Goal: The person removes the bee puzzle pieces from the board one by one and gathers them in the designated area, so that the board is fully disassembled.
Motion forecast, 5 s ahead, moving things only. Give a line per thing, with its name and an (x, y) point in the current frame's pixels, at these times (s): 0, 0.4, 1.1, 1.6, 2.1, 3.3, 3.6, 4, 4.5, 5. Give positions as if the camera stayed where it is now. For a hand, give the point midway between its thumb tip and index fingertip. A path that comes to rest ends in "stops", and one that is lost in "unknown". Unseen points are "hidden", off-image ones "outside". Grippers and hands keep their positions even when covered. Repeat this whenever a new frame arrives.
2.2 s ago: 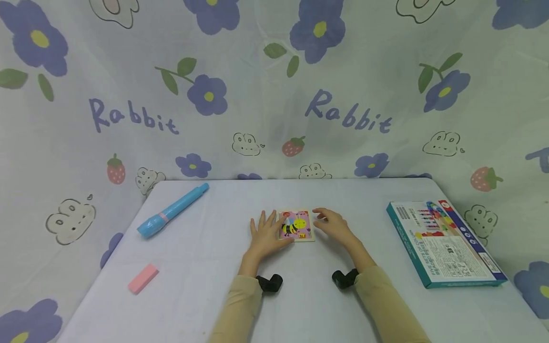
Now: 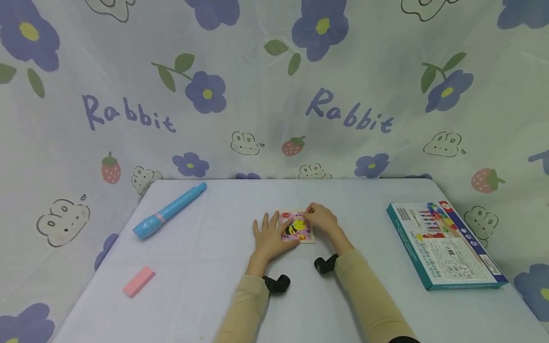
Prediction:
pink corner puzzle piece with yellow tab: (304, 217) (303, 216) (303, 215) (312, 211) (320, 212) (359, 212) (366, 213) stops
right hand: (301, 216) (299, 217) (300, 214) (307, 212) (318, 212) (360, 211) (367, 212) (369, 214) (370, 214) (367, 210)

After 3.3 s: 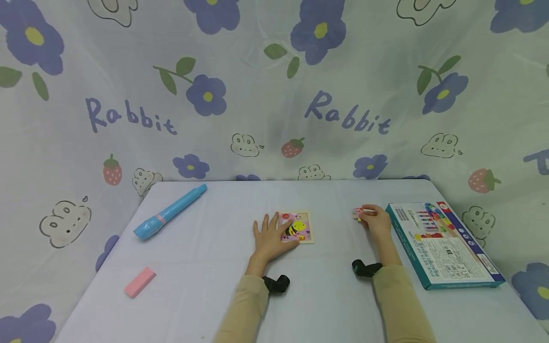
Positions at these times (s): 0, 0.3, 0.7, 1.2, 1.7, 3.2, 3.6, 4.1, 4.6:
right hand: (359, 212) (366, 213) (368, 214) (369, 214) (366, 210) (310, 213) (299, 216) (294, 220) (293, 220)

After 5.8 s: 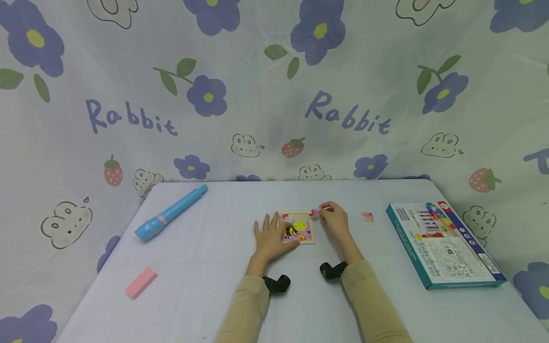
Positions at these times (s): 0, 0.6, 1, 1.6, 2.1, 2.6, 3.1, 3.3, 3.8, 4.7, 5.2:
pink edge puzzle piece with blue patch: (315, 213) (338, 214) (349, 214) (357, 215) stops
right hand: (317, 211) (341, 213) (353, 213) (363, 214) (363, 214) (358, 210) (341, 209) (335, 210) (319, 211) (289, 217) (283, 222)

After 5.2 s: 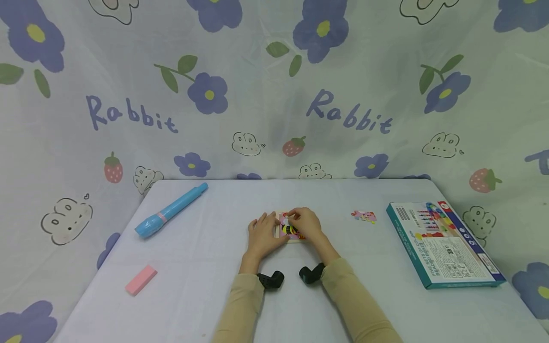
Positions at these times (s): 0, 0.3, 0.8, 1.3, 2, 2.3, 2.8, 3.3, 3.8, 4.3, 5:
pink corner puzzle piece with red flower: (286, 216) (285, 216) (286, 216) (289, 216) (286, 217) (294, 211) (307, 212) (326, 210) (339, 213) (347, 214) (349, 215)
right hand: (284, 220) (283, 221) (283, 222) (283, 218) (284, 220) (290, 212) (304, 211) (325, 206) (338, 211) (346, 212) (350, 212)

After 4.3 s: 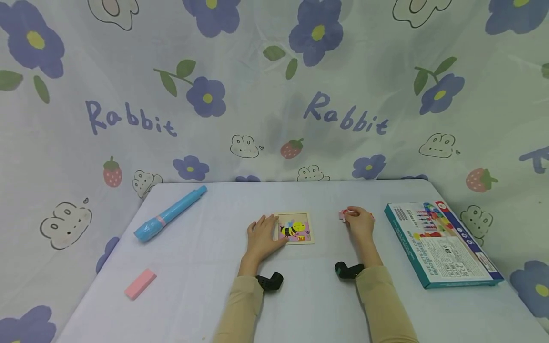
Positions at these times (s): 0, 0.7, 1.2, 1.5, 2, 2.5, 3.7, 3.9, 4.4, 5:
yellow bee-face puzzle piece: (302, 227) (302, 227) (302, 227) (302, 227) (302, 227) (302, 227) (302, 224) (303, 222) (315, 219) (328, 218)
right hand: (344, 213) (348, 213) (346, 213) (336, 212) (317, 216) (303, 223) (302, 225) (303, 222) (315, 219) (329, 217)

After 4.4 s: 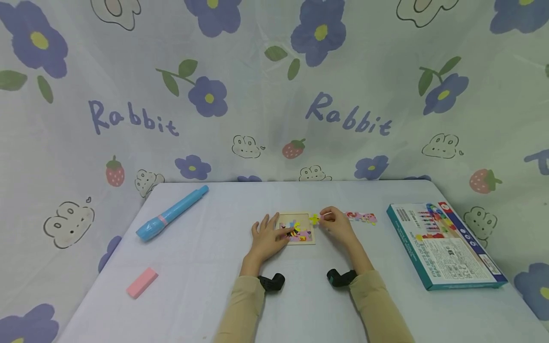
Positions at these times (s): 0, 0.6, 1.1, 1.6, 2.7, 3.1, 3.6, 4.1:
yellow bee-face puzzle piece: (316, 219) (329, 218) (340, 219) (353, 220) (373, 228) stops
right hand: (316, 219) (331, 217) (342, 217) (357, 217) (377, 226) (377, 225) (366, 220) (342, 218)

